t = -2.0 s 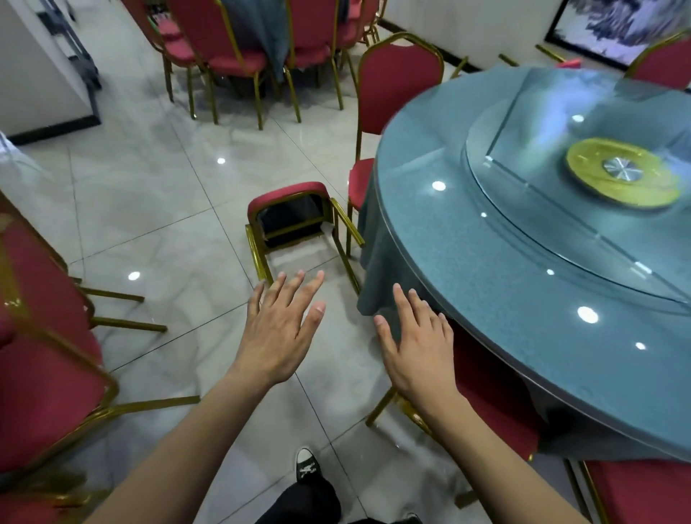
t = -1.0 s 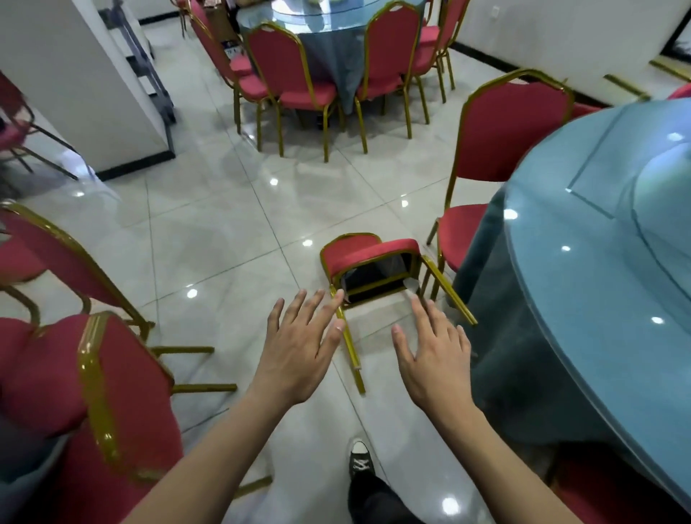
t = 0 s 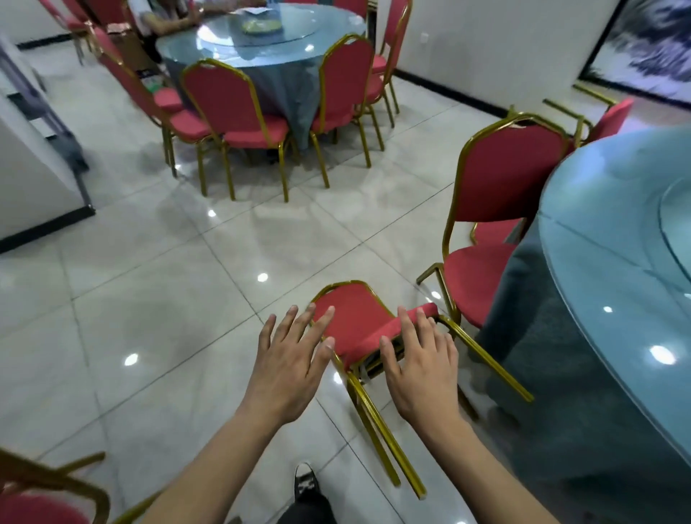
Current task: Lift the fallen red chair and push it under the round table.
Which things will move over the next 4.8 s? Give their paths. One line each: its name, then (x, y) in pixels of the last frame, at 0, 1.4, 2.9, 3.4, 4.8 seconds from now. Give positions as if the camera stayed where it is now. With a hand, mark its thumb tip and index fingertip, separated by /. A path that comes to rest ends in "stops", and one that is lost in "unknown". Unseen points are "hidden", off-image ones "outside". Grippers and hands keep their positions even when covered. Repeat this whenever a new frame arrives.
red chair with gold frame: (378, 335) (378, 335) (378, 335) (378, 335) (367, 345)
left hand: (326, 340)/(329, 304) (275, 128)/(290, 125) (313, 176)/(331, 187) (319, 213)/(332, 224) (350, 297)/(366, 302)
right hand: (389, 337)/(405, 303) (325, 161)/(346, 155) (295, 214)/(304, 230) (295, 245)/(299, 261) (330, 309)/(327, 326)

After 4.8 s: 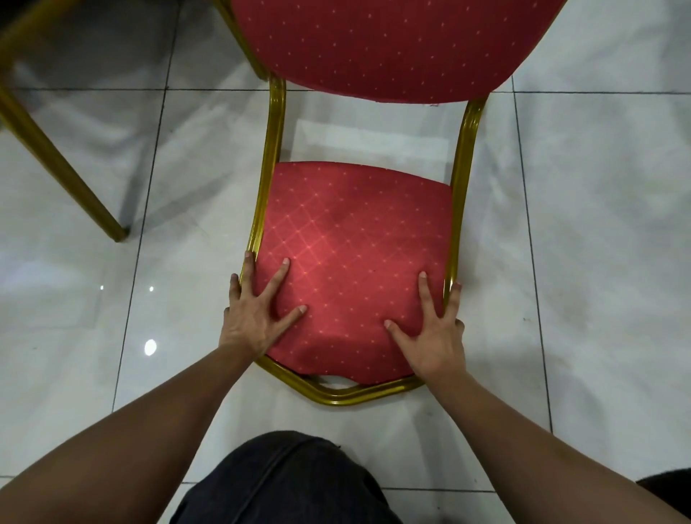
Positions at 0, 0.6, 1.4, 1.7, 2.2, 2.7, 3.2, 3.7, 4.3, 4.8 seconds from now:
red chair with gold frame: (367, 178) (396, 165) hidden hidden hidden hidden hidden hidden hidden hidden
left hand: (307, 309)/(283, 260) (316, 341)/(283, 274) unknown
right hand: (384, 320)/(429, 273) (441, 346)/(494, 282) unknown

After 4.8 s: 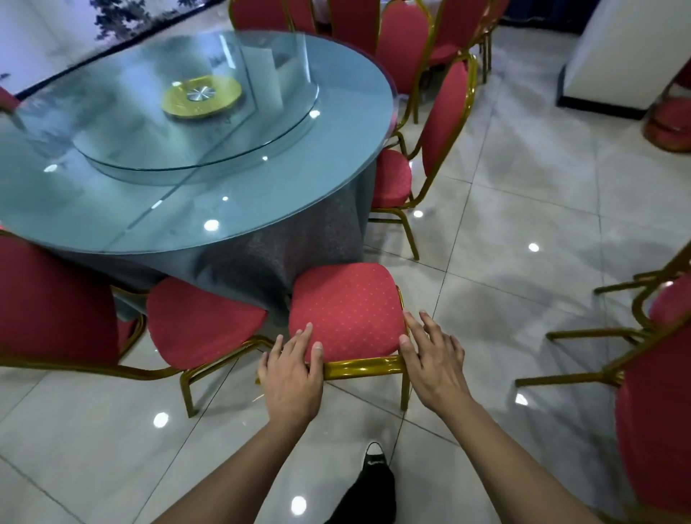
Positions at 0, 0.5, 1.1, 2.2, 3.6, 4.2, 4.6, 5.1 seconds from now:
red chair with gold frame: (348, 324) (348, 309) (347, 296) (344, 258) (331, 267) stops
left hand: (315, 342)/(309, 323) (347, 308)/(332, 295) (375, 276)/(354, 271) (364, 205)/(342, 207) (280, 230)/(249, 223) (102, 301)/(85, 285) (9, 294)/outside outside
right hand: (407, 335)/(407, 309) (427, 286)/(419, 264) (439, 239)/(423, 225) (412, 170)/(396, 168) (329, 191)/(312, 180) (203, 237)/(193, 217) (138, 234)/(134, 213) (77, 205)/(85, 192)

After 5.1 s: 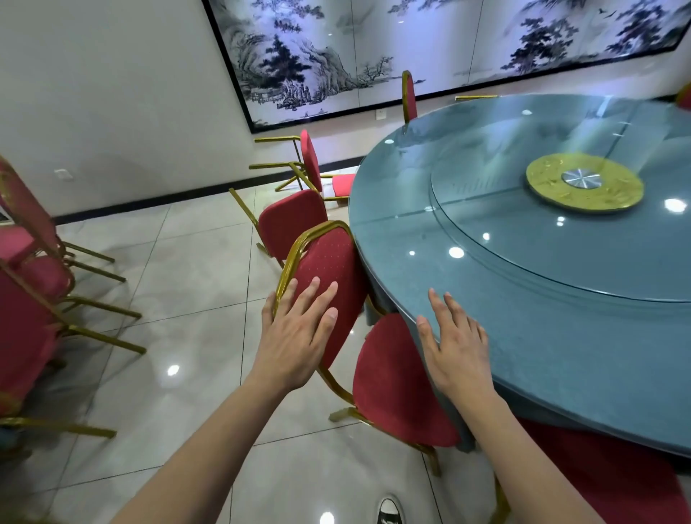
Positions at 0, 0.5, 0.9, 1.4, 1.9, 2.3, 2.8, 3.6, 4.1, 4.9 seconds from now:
red chair with gold frame: (367, 351) (367, 351) (367, 351) (367, 351) (367, 351) (367, 351) (372, 345) (365, 333) (350, 334) (311, 344)
left hand: (328, 306)/(332, 279) (286, 266)/(297, 248) (228, 240)/(250, 226) (221, 220)/(245, 210) (289, 220)/(310, 216) (314, 225)/(339, 229) (320, 229)/(345, 238) (320, 232)/(343, 243) (292, 247)/(315, 257) (226, 298)/(257, 301)
right hand: (422, 316)/(432, 290) (370, 286)/(384, 267) (315, 275)/(338, 259) (293, 264)/(319, 253) (335, 275)/(360, 275) (329, 296)/(355, 300) (292, 294)/(314, 312) (294, 286)/(314, 302) (274, 309)/(297, 319) (245, 374)/(276, 370)

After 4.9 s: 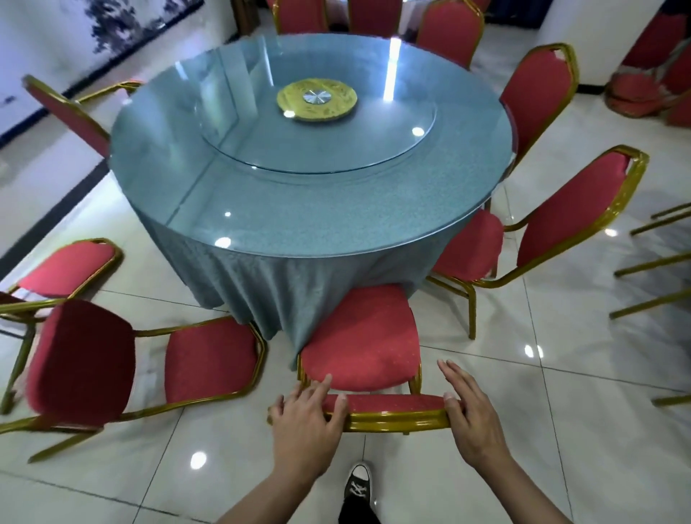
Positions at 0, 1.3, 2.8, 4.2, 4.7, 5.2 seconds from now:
red chair with gold frame: (362, 354) (373, 319) (350, 315) stops
left hand: (342, 396)/(331, 372) (391, 320)/(375, 299) (348, 265)/(332, 245) (32, 332)/(8, 327) (90, 318)/(70, 326) (158, 361)/(146, 372)
right hand: (451, 389)/(442, 360) (472, 288)/(460, 278) (419, 247)/(418, 225) (105, 266)/(92, 244) (116, 267)/(107, 258) (166, 319)/(163, 312)

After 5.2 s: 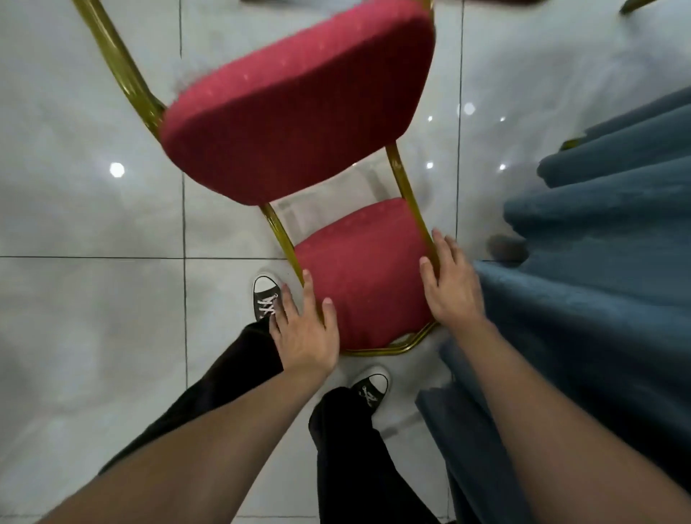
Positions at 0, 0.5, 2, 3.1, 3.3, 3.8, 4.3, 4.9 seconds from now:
red chair with gold frame: (329, 173) (343, 226) (319, 194) (262, 206) (209, 186) (67, 187) outside outside
left hand: (328, 298)/(306, 270) (329, 282)/(314, 266) (292, 310)/(249, 274) (149, 420)/(138, 342) (82, 461)/(90, 366) outside outside outside
right hand: (422, 256)/(437, 229) (404, 255)/(423, 228) (427, 257)/(475, 209) (457, 361)/(554, 269) (428, 427)/(546, 308) outside/(461, 449) outside outside

